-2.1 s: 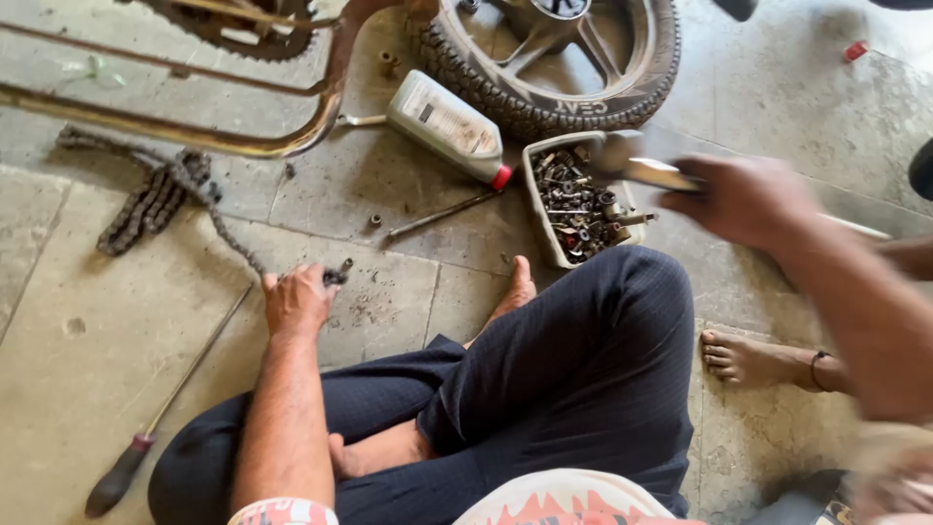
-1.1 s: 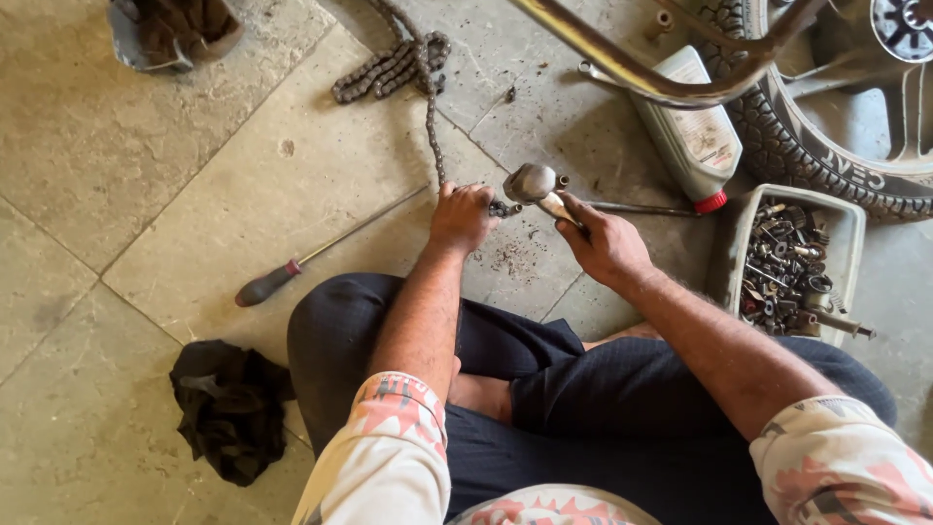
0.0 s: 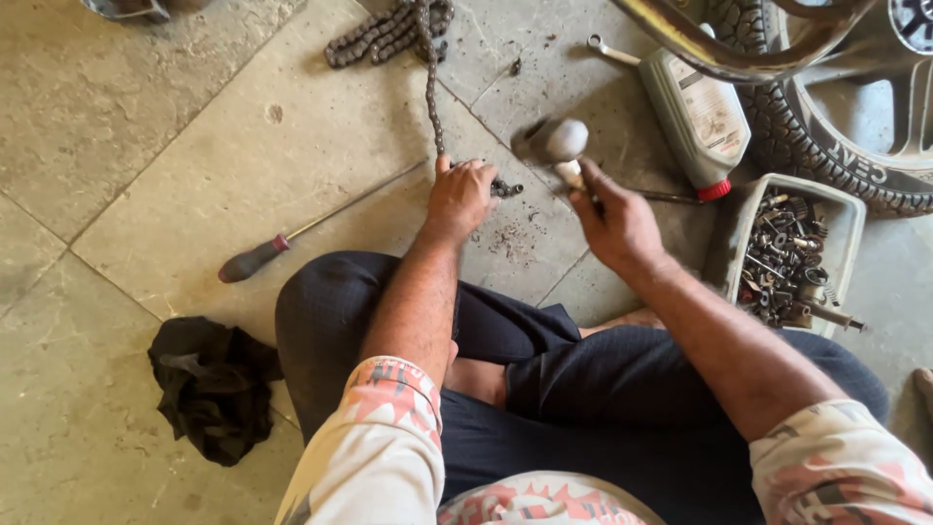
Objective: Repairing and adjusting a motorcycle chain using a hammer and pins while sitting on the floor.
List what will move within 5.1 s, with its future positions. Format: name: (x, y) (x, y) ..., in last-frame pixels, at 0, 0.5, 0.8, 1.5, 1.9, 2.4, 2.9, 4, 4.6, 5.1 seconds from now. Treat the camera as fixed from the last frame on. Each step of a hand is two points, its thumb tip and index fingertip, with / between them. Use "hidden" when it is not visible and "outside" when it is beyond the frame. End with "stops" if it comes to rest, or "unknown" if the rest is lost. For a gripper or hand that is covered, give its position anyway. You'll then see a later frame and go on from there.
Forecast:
metal-handled hammer: (573, 172) (570, 172) (544, 205) (548, 187) (539, 198) (562, 258) (568, 269) stops
motorcycle drive chain: (429, 67) (427, 66) (426, 74) (427, 72) (426, 71) (414, 71) (398, 74) (429, 69) (424, 94) (424, 94)
round-headed metal punch: hidden hidden hidden hidden hidden hidden hidden (604, 145) (524, 170) (524, 173)
left hand: (497, 199)/(490, 180) (493, 200)/(486, 185) (492, 188)/(490, 182) (493, 201)/(487, 187) (488, 185)/(486, 187) (491, 202)/(482, 183) (477, 203)/(464, 180) (498, 192)/(491, 173) (478, 183)/(486, 185) (480, 184)/(484, 187)
right hand: (575, 196)/(584, 157) (571, 196)/(582, 156) (551, 221)/(557, 190) (552, 210)/(561, 173) (542, 217)/(547, 188) (555, 278)/(568, 271) (614, 254)/(629, 246) (590, 168)/(593, 144) (516, 181)/(524, 175) (514, 182)/(522, 175)

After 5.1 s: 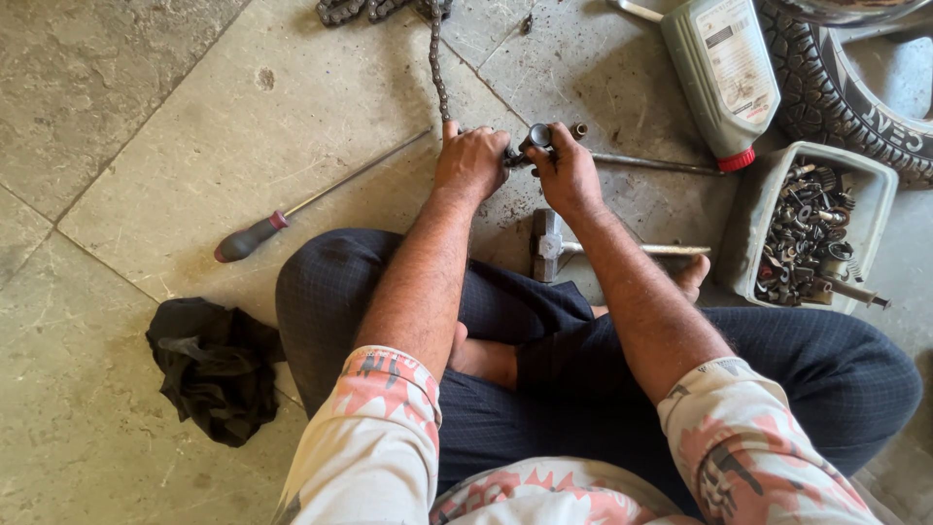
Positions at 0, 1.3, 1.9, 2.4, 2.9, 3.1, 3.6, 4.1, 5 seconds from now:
metal-handled hammer: (577, 248) (577, 248) (577, 248) (582, 245) (584, 248) (584, 247) (582, 248) (582, 247) (587, 168)
round-headed metal punch: (539, 139) (524, 142) (516, 145) (514, 145) (517, 140) (517, 139) (515, 142) (515, 147) hidden
left hand: (492, 150)/(496, 154) (522, 151)/(530, 123) (522, 149)/(516, 138) (519, 153)/(519, 142) (524, 148)/(522, 137) (525, 147)/(521, 138) (522, 147)/(521, 138) (518, 153)/(523, 142) (505, 154)/(508, 152)
right hand: (528, 149)/(538, 141) (522, 152)/(530, 145) (549, 152)/(555, 135) (602, 277)/(604, 237) (609, 248)/(607, 239) (609, 250)/(609, 240) (607, 246)/(609, 238) (611, 265)/(602, 252) (594, 209)/(609, 162)

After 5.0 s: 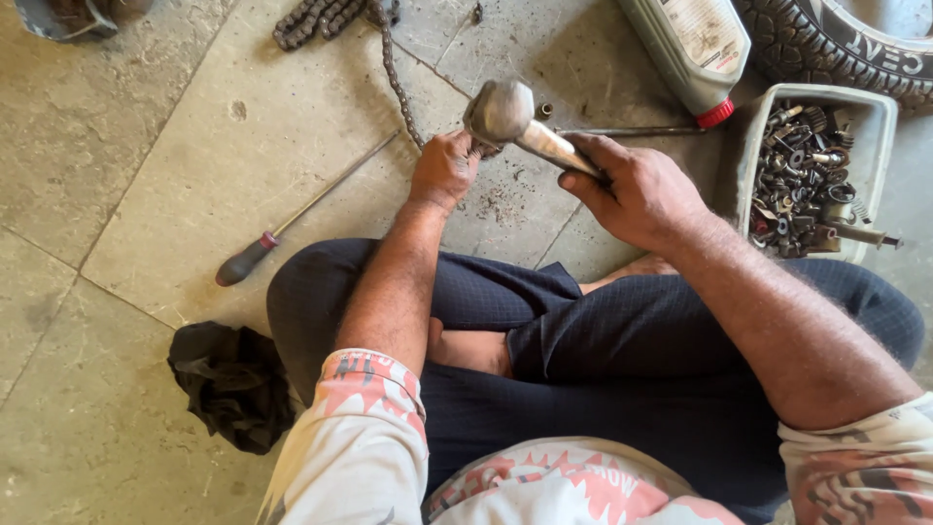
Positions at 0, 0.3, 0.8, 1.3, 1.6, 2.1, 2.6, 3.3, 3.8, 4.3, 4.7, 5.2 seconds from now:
right hand: (562, 185)/(572, 135) (549, 188)/(557, 149) (560, 170)/(569, 135) (559, 169)/(569, 132) (557, 175)/(569, 141) (563, 163)/(573, 135) (563, 172)/(572, 136) (553, 176)/(563, 145) (557, 171)/(563, 148) (559, 184)/(563, 153) (570, 166)/(578, 121) (553, 172)/(559, 137)

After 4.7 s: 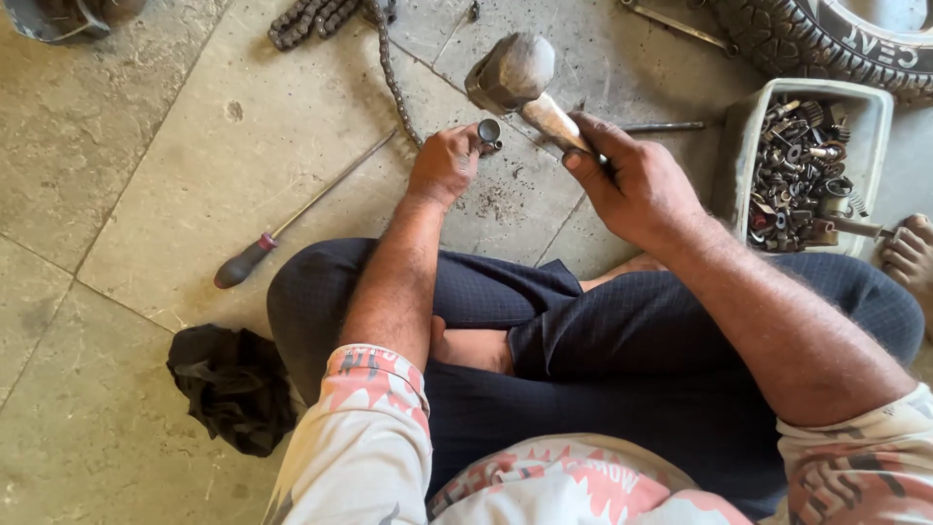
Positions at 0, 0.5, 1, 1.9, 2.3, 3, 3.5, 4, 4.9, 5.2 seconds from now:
metal-handled hammer: (558, 124) (542, 136) (549, 128) (536, 138) (548, 130) (540, 145) (539, 153) (546, 143) (601, 214) (625, 210)
round-headed metal punch: (487, 133) (489, 135) (469, 123) (476, 134) (481, 135) (482, 139) hidden hidden (505, 143) (504, 142)
left hand: (476, 141)/(484, 137) (483, 143)/(485, 145) (479, 137)/(476, 133) (481, 142)/(481, 142) (484, 144)/(481, 138) (476, 141)/(480, 141) (483, 139)/(480, 146) (489, 148)/(481, 143) (490, 153)/(496, 129) (482, 147)/(496, 137)
right hand: (569, 158)/(577, 113) (552, 164)/(558, 131) (564, 162)/(571, 130) (547, 169)/(558, 132) (557, 160)/(565, 124) (552, 178)/(562, 141) (552, 183)/(555, 149) (557, 170)/(563, 144) (614, 236)/(617, 211) (559, 177)/(571, 174)

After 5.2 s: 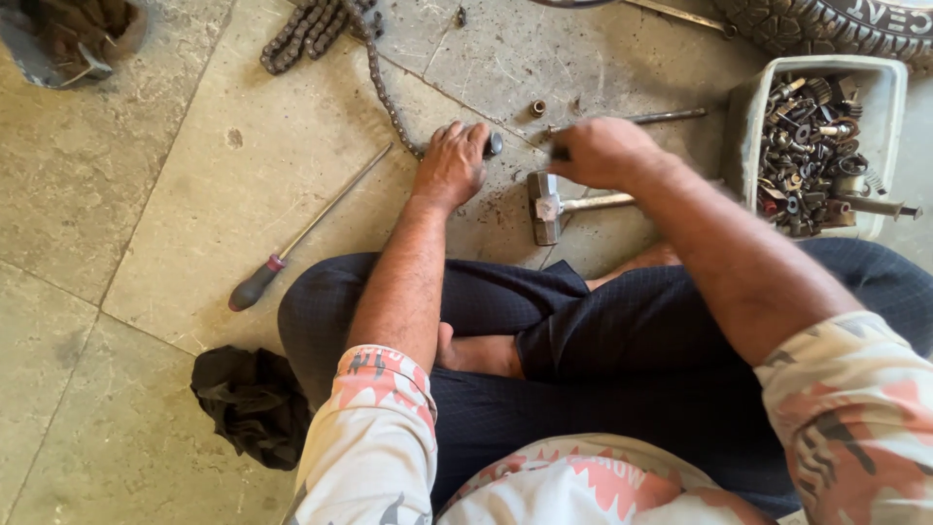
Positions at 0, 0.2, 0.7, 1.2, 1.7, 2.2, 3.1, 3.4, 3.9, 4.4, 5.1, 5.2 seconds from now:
round-headed metal punch: (493, 144) (491, 143) (488, 138) (488, 138) (493, 143) (451, 147) (449, 128) (465, 121) (470, 127) (477, 133) (483, 142) (483, 143)
left hand: (471, 152)/(483, 140) (471, 143)/(478, 133) (475, 151)/(477, 130) (468, 145)/(476, 133) (473, 136)/(477, 129) (446, 178)/(439, 131) (461, 147)/(452, 130) (471, 128)/(474, 125) (483, 136)/(475, 131) (488, 140)/(480, 134) stops
right hand: (548, 173)/(561, 168) (511, 163)/(510, 142) (496, 162)/(504, 147) (496, 161)/(503, 147) (498, 159)/(504, 139) (490, 173)/(487, 143) (479, 163)/(491, 153) (481, 166)/(490, 152) (486, 160)/(495, 120) (486, 160)/(497, 122) (486, 161)/(491, 123) (490, 161)/(490, 117)

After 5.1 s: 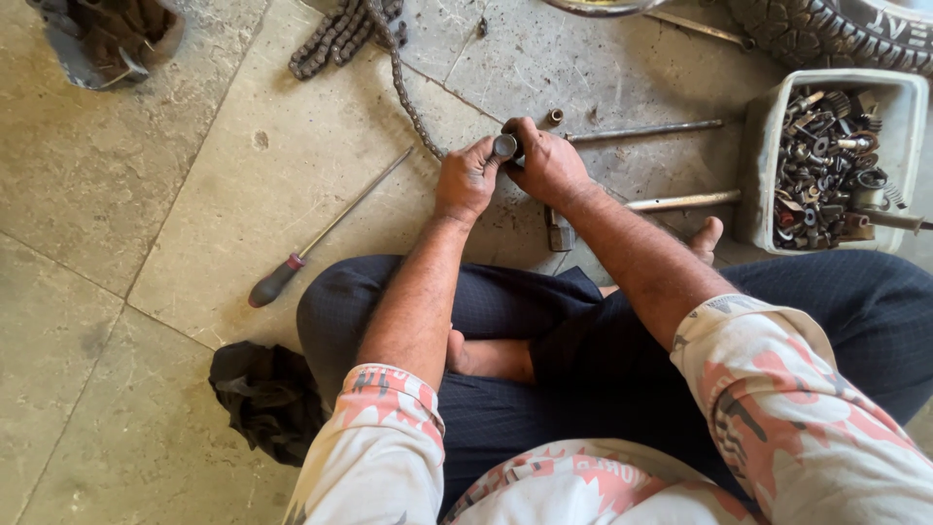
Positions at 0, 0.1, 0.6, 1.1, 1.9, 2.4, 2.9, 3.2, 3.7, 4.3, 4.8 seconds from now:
metal-handled hammer: (636, 206) (636, 206) (600, 207) (600, 214) (547, 146) (544, 137) (541, 138) (546, 133) (568, 123) (542, 143) (558, 141)
motorcycle drive chain: (397, 73) (396, 74) (378, 80) stops
left hand: (507, 149)/(506, 140) (506, 150)/(506, 140) (500, 153)/(509, 140) (501, 154)/(506, 140) (488, 156)/(493, 146) (489, 154)/(491, 149) (488, 153)/(497, 151) (492, 154)/(496, 148) stops
right hand: (504, 166)/(512, 128) (509, 166)/(511, 123) (593, 237)/(596, 193) (613, 239)/(627, 237) (562, 180)/(557, 123) (558, 171)/(550, 112) (564, 165)/(553, 116) (562, 166)/(549, 114) (575, 159)/(570, 99) (552, 175)/(541, 119) (576, 175)/(565, 129)

